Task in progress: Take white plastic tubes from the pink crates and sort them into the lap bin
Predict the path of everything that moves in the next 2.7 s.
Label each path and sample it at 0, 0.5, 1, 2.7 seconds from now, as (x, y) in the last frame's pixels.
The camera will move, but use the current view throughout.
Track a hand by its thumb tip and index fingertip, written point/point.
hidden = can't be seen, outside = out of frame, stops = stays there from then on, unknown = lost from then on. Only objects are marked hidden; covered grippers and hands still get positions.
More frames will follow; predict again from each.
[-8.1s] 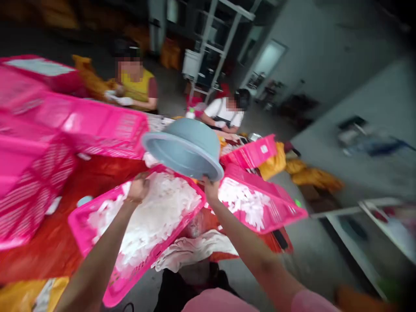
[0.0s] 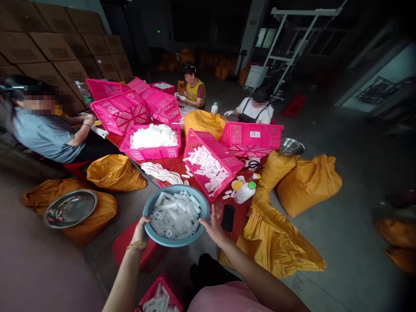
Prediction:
blue plastic basin: (176, 216) (171, 172) (180, 167) (199, 172)

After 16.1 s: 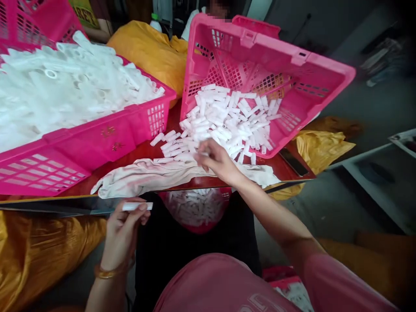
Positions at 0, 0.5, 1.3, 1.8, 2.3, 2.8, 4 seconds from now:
translucent white plastic tube: (137, 206) (197, 208) (219, 211) (217, 230) hidden hidden hidden
short white plastic tube insert: (203, 154) (217, 216) (228, 217) hidden hidden hidden hidden
left hand: (146, 204)/(143, 203) (200, 211)/(198, 202) (215, 210)/(213, 216) (217, 236)/(218, 241) (157, 164)/(158, 160) (125, 130)/(128, 126) (209, 201)/(212, 196)
right hand: (190, 159)/(192, 154) (221, 221)/(213, 218) (224, 220)/(217, 217) (215, 239)/(213, 238) (196, 203)/(191, 198) (184, 166)/(178, 162) (212, 207)/(209, 203)

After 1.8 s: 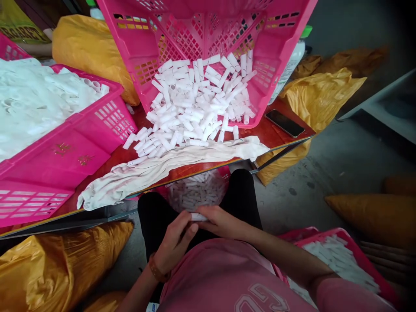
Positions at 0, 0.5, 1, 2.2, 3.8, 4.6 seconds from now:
left hand: (194, 223)/(199, 227) (125, 168)/(127, 163) (58, 145)/(66, 140) (168, 194)/(173, 188) outside (44, 195)/(64, 179)
right hand: (195, 226)/(196, 225) (174, 195)/(171, 191) (141, 164)/(137, 161) (178, 198)/(177, 194) (185, 198)/(177, 194) (148, 146)/(147, 146)

